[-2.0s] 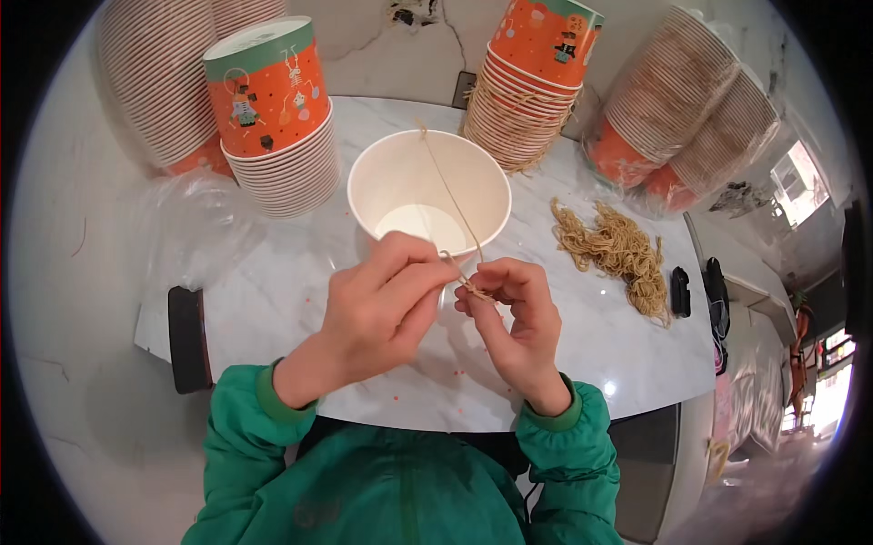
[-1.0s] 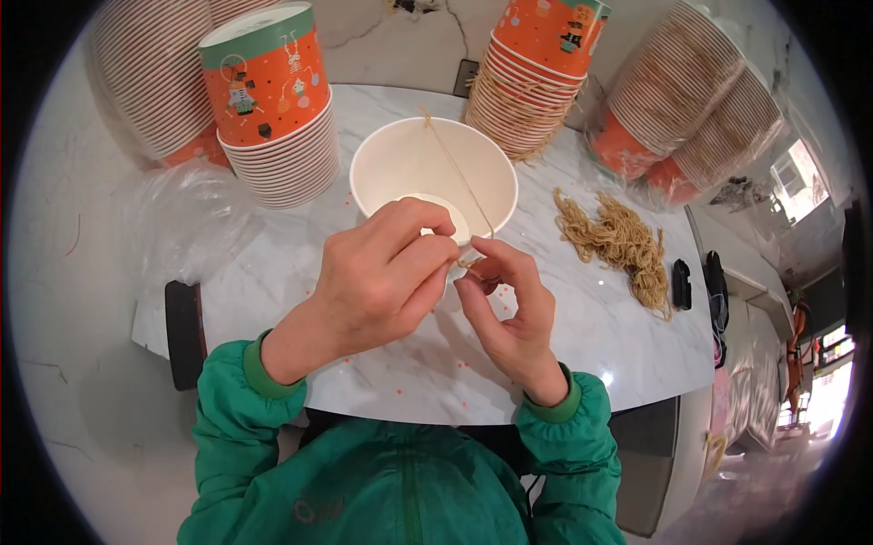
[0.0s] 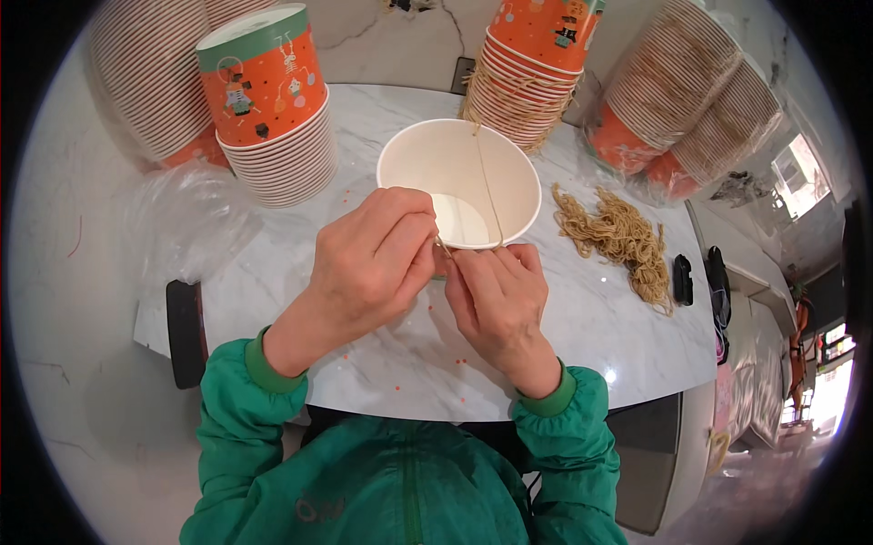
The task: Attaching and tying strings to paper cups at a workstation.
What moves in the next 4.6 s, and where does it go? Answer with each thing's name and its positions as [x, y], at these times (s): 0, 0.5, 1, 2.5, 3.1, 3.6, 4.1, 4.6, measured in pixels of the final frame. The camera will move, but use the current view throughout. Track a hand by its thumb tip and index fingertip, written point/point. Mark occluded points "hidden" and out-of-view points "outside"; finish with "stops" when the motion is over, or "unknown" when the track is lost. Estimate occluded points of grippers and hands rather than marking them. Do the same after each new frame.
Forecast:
orange and green paper cup: [460, 188] [467, 192] [468, 191] [425, 181] [419, 175] [437, 184] [434, 188] [404, 181]
piece of twine: [492, 204] [507, 210] [497, 221] [486, 193] [464, 208] [485, 208] [502, 199] [467, 194]
left hand: [420, 243]/[424, 232] [413, 252]/[442, 228] [449, 280]/[481, 272] [416, 230]/[424, 215] [415, 232]/[424, 215] [422, 240]/[428, 227] [426, 249]/[435, 238] [424, 247]/[426, 237]
right hand: [456, 269]/[453, 250] [477, 287]/[473, 258] [500, 306]/[492, 294] [470, 280]/[469, 251] [462, 296]/[457, 277] [467, 282]/[459, 261] [497, 259]/[488, 253] [462, 272]/[450, 246]

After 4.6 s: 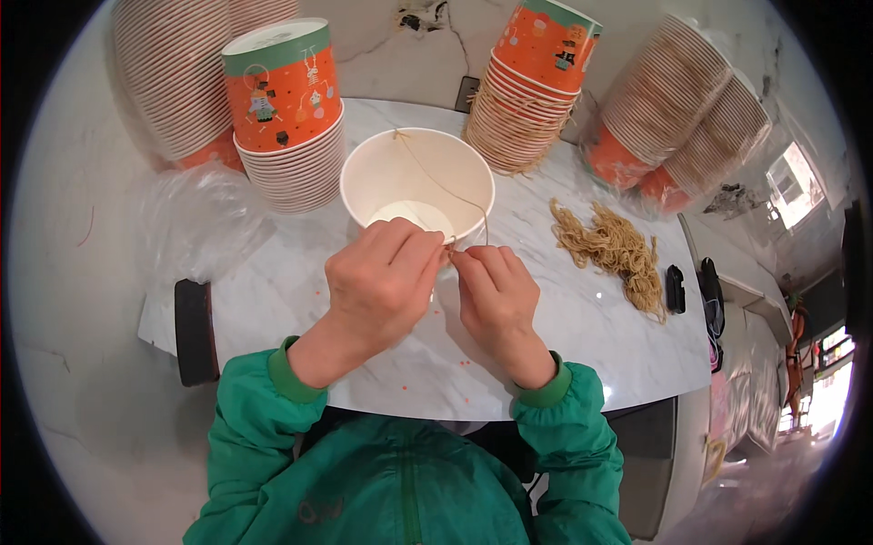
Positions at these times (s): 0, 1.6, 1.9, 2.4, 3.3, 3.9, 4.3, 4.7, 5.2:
orange and green paper cup: [417, 191] [454, 188] [455, 188] [449, 186] [449, 187] [436, 188] [430, 191] [380, 183] outside
piece of twine: [473, 204] [485, 222] [486, 220] [478, 220] [480, 218] [449, 137] [453, 136] [434, 246] [525, 63]
left hand: [434, 252]/[437, 242] [424, 250]/[442, 226] [433, 251]/[449, 237] [429, 248]/[448, 234] [433, 248]/[455, 234] [412, 251]/[435, 240] [412, 255]/[434, 239] [375, 231]/[399, 196] [332, 207]/[321, 167]
right hand: [466, 278]/[457, 252] [474, 296]/[472, 290] [470, 300]/[468, 294] [477, 296]/[469, 289] [466, 304]/[462, 293] [515, 228]/[522, 207] [498, 241]/[502, 218] [492, 255]/[471, 216] [541, 76]/[535, 75]

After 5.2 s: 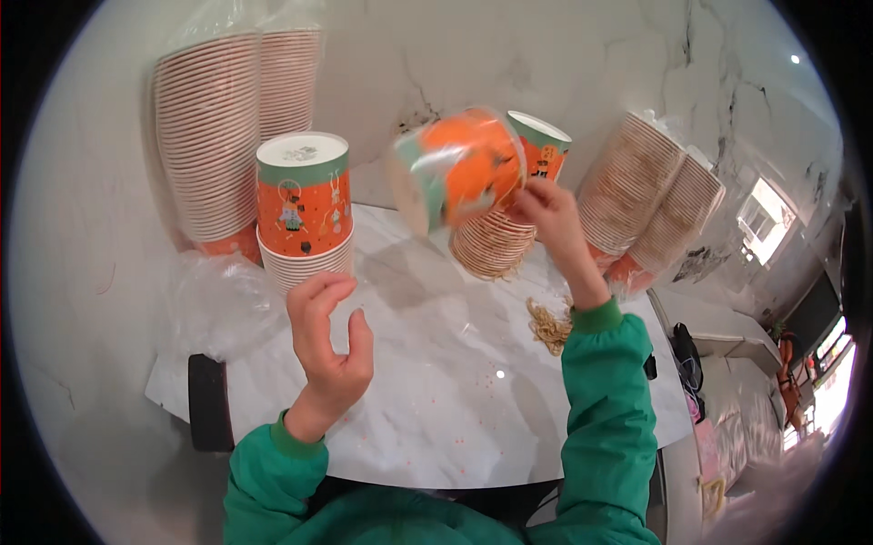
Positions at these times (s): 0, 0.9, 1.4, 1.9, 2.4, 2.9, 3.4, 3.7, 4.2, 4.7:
orange and green paper cup: [457, 170] [533, 124] [528, 154] stops
orange and green paper cup: [303, 195] [303, 195] [303, 195] [303, 195] [296, 198] [316, 188] [358, 130] [470, 194] [475, 298] [460, 398]
piece of twine: [502, 184] [538, 175] [524, 204] hidden hidden hidden hidden hidden hidden hidden
left hand: [352, 315]/[348, 285] [378, 331]/[391, 310] unknown
right hand: [514, 195]/[509, 195] [545, 171]/[538, 176] [539, 217]/[539, 214] [494, 223]/[493, 219] [323, 184]/[317, 161] [332, 153]/[330, 144] [441, 126]/[439, 115] [541, 215]/[535, 206] [520, 323]/[502, 309] [498, 350]/[476, 341]

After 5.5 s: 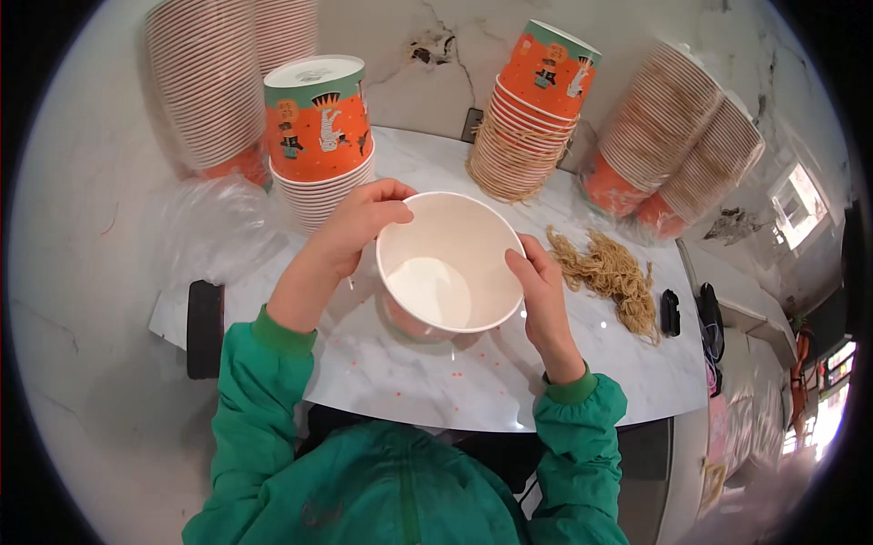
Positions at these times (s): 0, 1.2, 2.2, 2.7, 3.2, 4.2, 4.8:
orange and green paper cup: [449, 266] [436, 273] [421, 270] [421, 270] [419, 262] [438, 236] [438, 236]
pile of twine strings: [610, 271] [610, 271] [610, 271] [610, 271] [610, 271] [599, 267] [587, 286]
left hand: [409, 218]/[420, 205] [393, 229]/[405, 214] [387, 216]/[397, 206] [385, 216]/[396, 206] [383, 194]/[391, 190] [436, 297]/[470, 286] [490, 349]/[507, 340]
right hand: [510, 251]/[497, 237] [499, 247]/[500, 224] [418, 215]/[413, 204] [416, 218]/[414, 208] [527, 179]/[539, 178] [612, 280]/[613, 272] [613, 300]/[616, 300]

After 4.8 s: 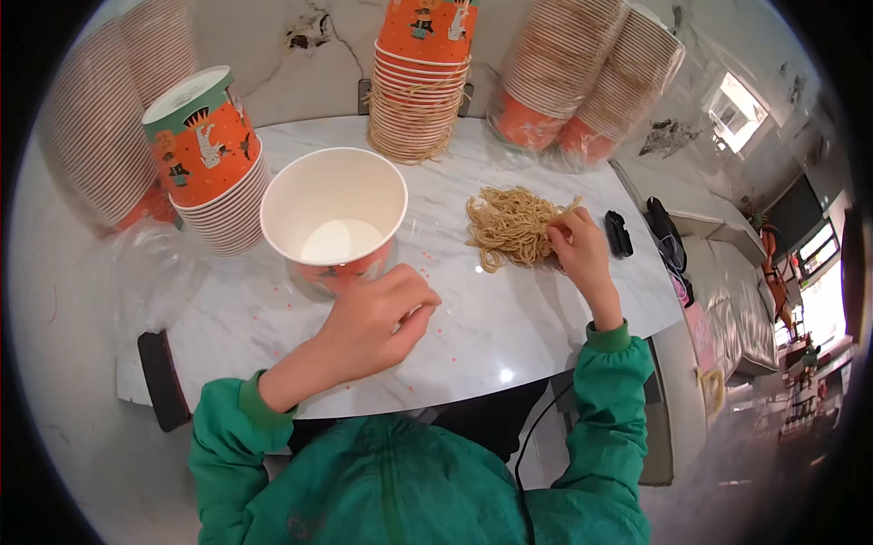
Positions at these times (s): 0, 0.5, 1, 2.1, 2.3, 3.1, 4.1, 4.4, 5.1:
piece of twine: hidden hidden hidden [525, 318] [527, 341] [403, 328] [459, 315] [448, 314] [471, 317]
pile of twine strings: [516, 226] [527, 230] [526, 212] [531, 199] [523, 204] stops
left hand: [421, 319]/[435, 305] [511, 296]/[534, 261] [502, 248]/[506, 223] [522, 251]/[542, 238] [540, 314]/[540, 301] [350, 320]/[354, 315] [332, 327]/[333, 323] [348, 340]/[353, 333] [328, 273]/[335, 260]
right hand: [548, 234]/[551, 234] [573, 280]/[573, 273] [562, 252]/[561, 244] [523, 351]/[523, 347] [530, 321]/[530, 315] [453, 320]/[448, 289] [381, 340]/[380, 332] [366, 336]/[359, 326] [383, 285]/[387, 284]

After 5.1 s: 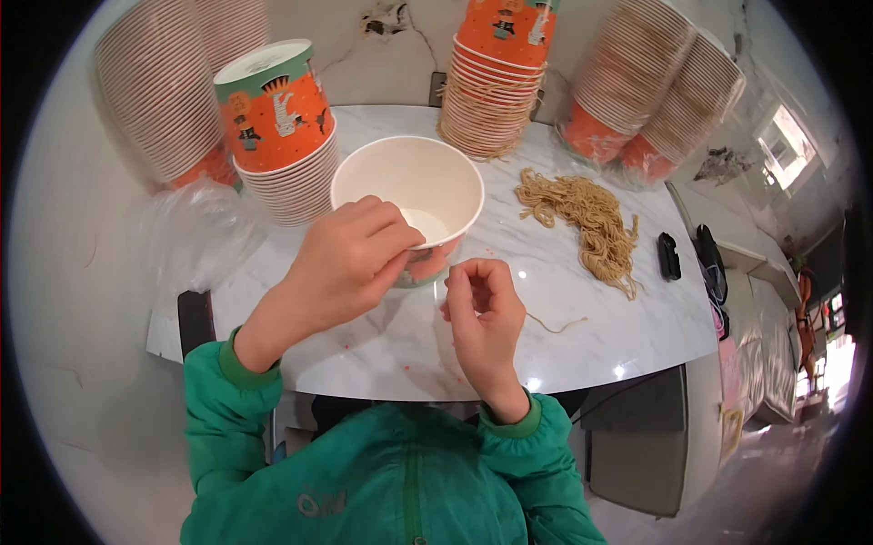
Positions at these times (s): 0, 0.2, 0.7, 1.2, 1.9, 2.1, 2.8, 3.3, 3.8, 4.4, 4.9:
piece of twine: [532, 319] [536, 320] [443, 339] [443, 337] [426, 304] [429, 298] [423, 274] [422, 290] [414, 281] [390, 270] [402, 268]
left hand: [400, 256]/[410, 244] [411, 262]/[424, 252] [419, 261]/[428, 244] [436, 244]/[437, 250] [406, 315]/[405, 311] [402, 304]/[405, 294] [422, 300]/[416, 291] [412, 288]/[410, 289] [407, 291]/[408, 292] [379, 287]/[376, 277] [381, 276]/[386, 261]
right hand: [451, 275]/[455, 275] [460, 266]/[463, 265] [455, 259]/[455, 260] [454, 255]/[454, 258] [423, 306]/[412, 291] [426, 305]/[420, 298] [424, 306]/[428, 297] [450, 311]/[452, 297] [425, 301]/[424, 296] [398, 279]/[397, 272] [412, 275]/[411, 268]

